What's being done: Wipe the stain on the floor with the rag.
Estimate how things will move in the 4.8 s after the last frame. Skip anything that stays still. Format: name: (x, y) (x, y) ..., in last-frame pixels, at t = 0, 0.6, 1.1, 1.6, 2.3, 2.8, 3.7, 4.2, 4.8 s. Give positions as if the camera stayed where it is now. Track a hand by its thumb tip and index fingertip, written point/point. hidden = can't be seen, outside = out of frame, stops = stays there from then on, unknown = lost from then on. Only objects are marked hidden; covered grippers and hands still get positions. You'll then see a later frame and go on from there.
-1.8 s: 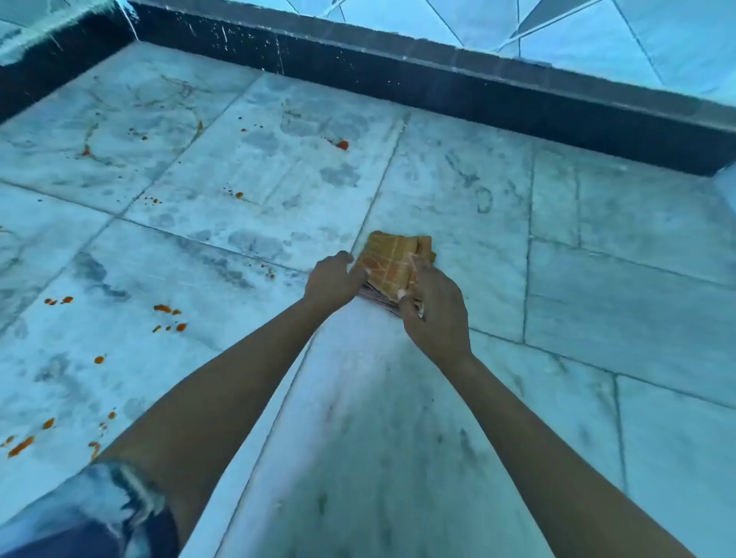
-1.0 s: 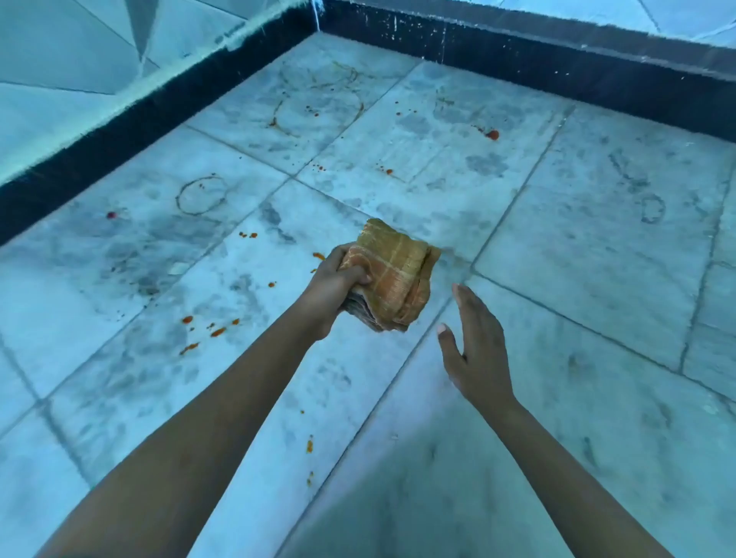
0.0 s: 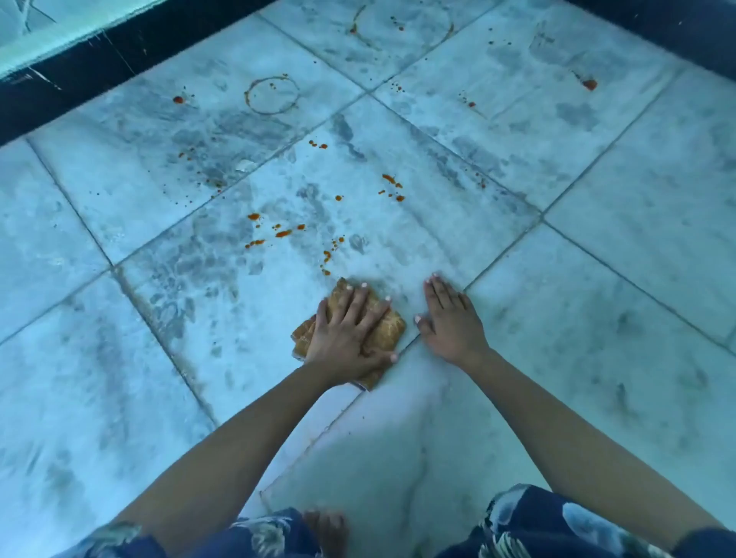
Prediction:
folded yellow-brown rag: (348, 331) (342, 365) (336, 375) (313, 389) (327, 309) (309, 285) (305, 242) (311, 230) (343, 256)
left hand: (397, 356)/(387, 299) (372, 380)/(389, 347) (365, 390)/(381, 361) (340, 410)/(361, 378) (358, 315)/(361, 279) (341, 284)/(341, 252) (334, 247)/(336, 226) (341, 230)/(336, 213) (368, 266)/(374, 244)
right hand: (418, 311)/(430, 274) (419, 314)/(430, 277) (428, 315)/(438, 280) (430, 313)/(440, 277) (423, 318)/(438, 277) (398, 302)/(419, 263) (388, 275)/(409, 250) stops

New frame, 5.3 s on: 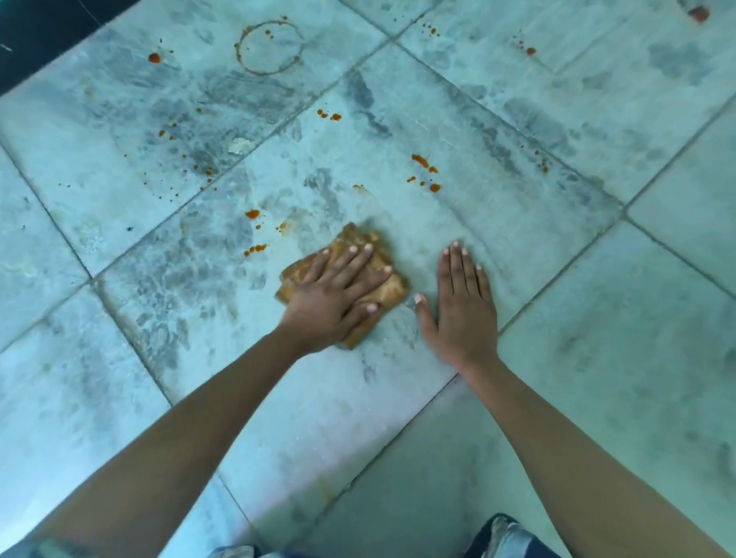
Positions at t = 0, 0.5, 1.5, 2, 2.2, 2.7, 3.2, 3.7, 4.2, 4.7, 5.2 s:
folded yellow-brown rag: (343, 284) (287, 305) (216, 283) (218, 258) (236, 201) (227, 215) (191, 251) (222, 258) (331, 223) (327, 241) (346, 243)
left hand: (375, 303)/(383, 266) (325, 315)/(326, 272) (248, 280)/(237, 246) (254, 260)/(244, 223) (271, 196)/(259, 166) (265, 207)/(250, 176) (226, 238)/(211, 210) (260, 248)/(251, 220) (365, 229)/(361, 194) (358, 252)/(355, 217) (377, 262)/(374, 218)
right hand: (421, 290)/(449, 251) (409, 277)/(437, 241) (351, 284)/(369, 240) (352, 282)/(370, 240) (351, 282)/(369, 240) (351, 281)/(369, 241) (353, 283)/(370, 241) (396, 268)/(416, 231) (439, 256)/(463, 218) stops

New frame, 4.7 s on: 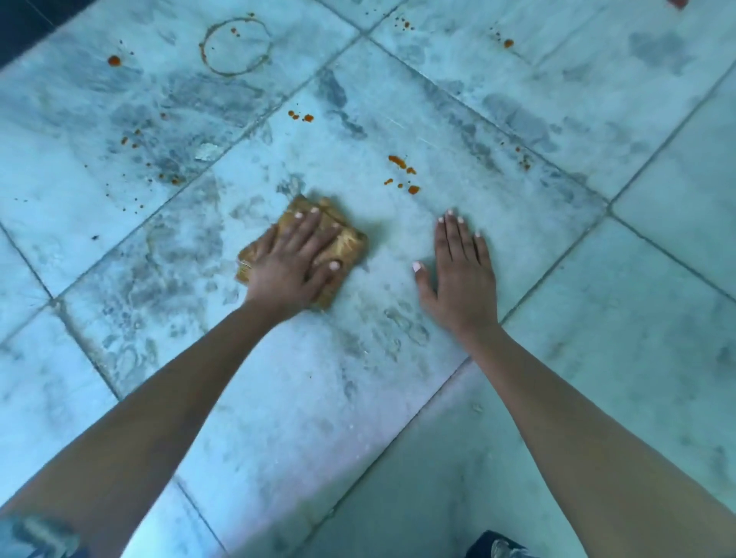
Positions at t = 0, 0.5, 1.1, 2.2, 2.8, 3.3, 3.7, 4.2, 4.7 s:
folded yellow-brown rag: (302, 251) (322, 252) (313, 205) (368, 165) (373, 140) (362, 144) (420, 164) (460, 149) (428, 153)
left hand: (335, 261)/(332, 224) (353, 272)/(351, 224) (342, 201)/(336, 172) (396, 173)/(397, 140) (403, 147)/(402, 115) (393, 147)/(391, 117) (448, 173)/(453, 143) (485, 169)/(492, 135) (456, 166)/(456, 130)
right hand: (420, 261)/(444, 222) (420, 262)/(443, 224) (471, 207)/(497, 181) (476, 211)/(506, 182) (477, 210)/(507, 181) (478, 210)/(508, 182) (546, 222)/(584, 198) stops

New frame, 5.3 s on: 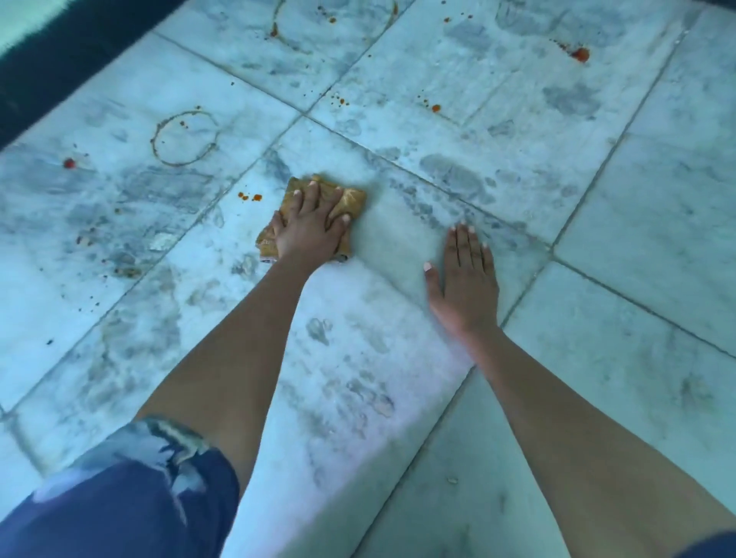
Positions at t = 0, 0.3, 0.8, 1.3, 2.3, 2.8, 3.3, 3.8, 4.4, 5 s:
folded yellow-brown rag: (312, 219) (258, 270) (272, 237) (297, 226) (295, 229) (305, 219) (276, 194) (290, 179) (323, 85) (329, 103)
left hand: (346, 216)/(338, 189) (290, 269)/(285, 238) (306, 245)/(301, 214) (326, 234)/(326, 201) (320, 243)/(325, 215) (330, 232)/(336, 204) (305, 204)/(300, 172) (274, 143)/(297, 161) (325, 71)/(309, 61) (362, 89)/(342, 72)
right hand: (429, 262)/(455, 226) (361, 245)/(381, 211) (362, 250)/(382, 217) (362, 248)/(382, 214) (361, 248)/(383, 216) (361, 251)/(383, 218) (358, 250)/(382, 215) (424, 168)/(456, 132) (453, 141)/(468, 114) (455, 147)/(476, 124)

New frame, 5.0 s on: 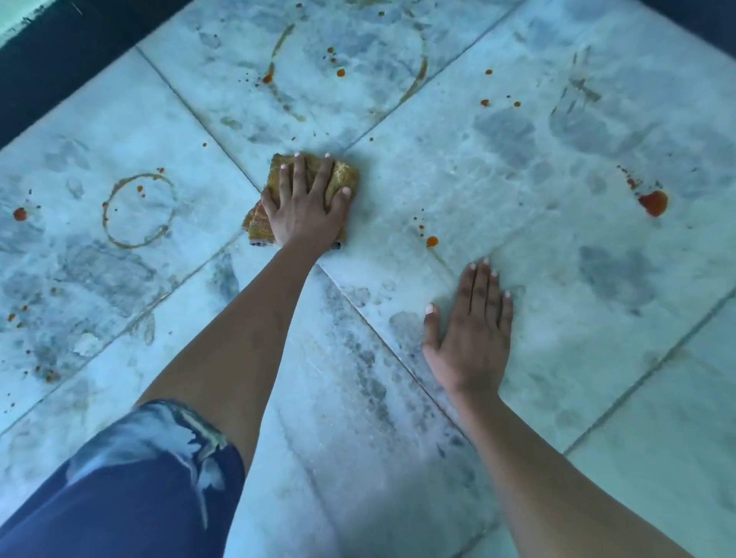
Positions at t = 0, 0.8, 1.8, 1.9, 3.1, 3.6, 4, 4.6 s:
folded yellow-brown rag: (301, 199) (320, 262) (372, 254) (346, 226) (396, 212) (403, 205) (383, 228) (343, 190)
left hand: (344, 189)/(327, 158) (355, 280)/(357, 234) (407, 275)/(414, 229) (384, 232)/(382, 193) (436, 212)/(416, 170) (443, 210)/(428, 165) (423, 236)/(414, 191) (371, 185)/(361, 157)
right hand: (438, 304)/(477, 269) (438, 305)/(480, 269) (446, 306)/(482, 268) (450, 307)/(486, 265) (520, 325)/(555, 285) (520, 326)/(554, 287) (525, 329)/(559, 281) (498, 269)/(528, 228)

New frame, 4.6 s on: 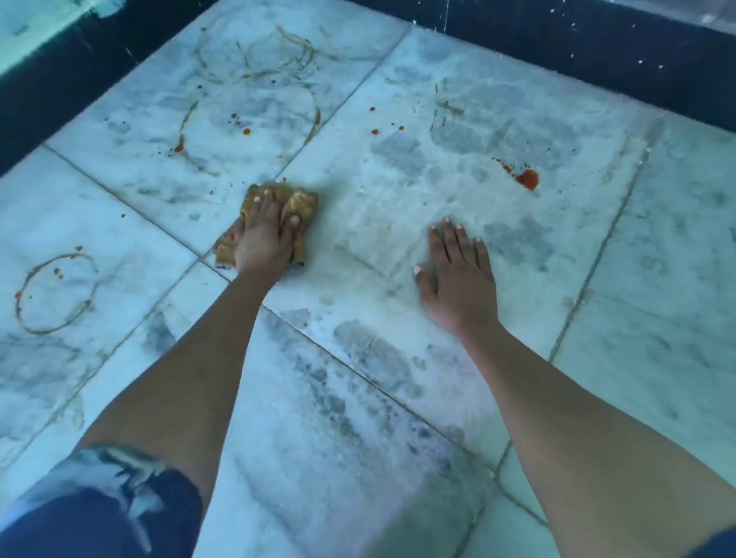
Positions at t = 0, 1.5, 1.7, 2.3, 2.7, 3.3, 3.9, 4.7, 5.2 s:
folded yellow-brown rag: (267, 225) (310, 192) (342, 124) (376, 115) (349, 134) (385, 123) (420, 138) (504, 166) (531, 166)
left hand: (292, 216)/(278, 194) (340, 187)/(331, 163) (359, 106)/(342, 100) (410, 108)/(401, 90) (378, 134)/(369, 112) (416, 120)/(409, 98) (449, 144)/(446, 117) (544, 165)/(537, 142) (571, 181)/(569, 148)
right hand: (422, 262)/(436, 221) (439, 232)/(458, 193) (439, 234)/(459, 202) (436, 238)/(460, 205) (435, 237)/(459, 202) (435, 238)/(459, 202) (434, 237)/(458, 201) (538, 253)/(579, 228) (535, 254)/(579, 230)

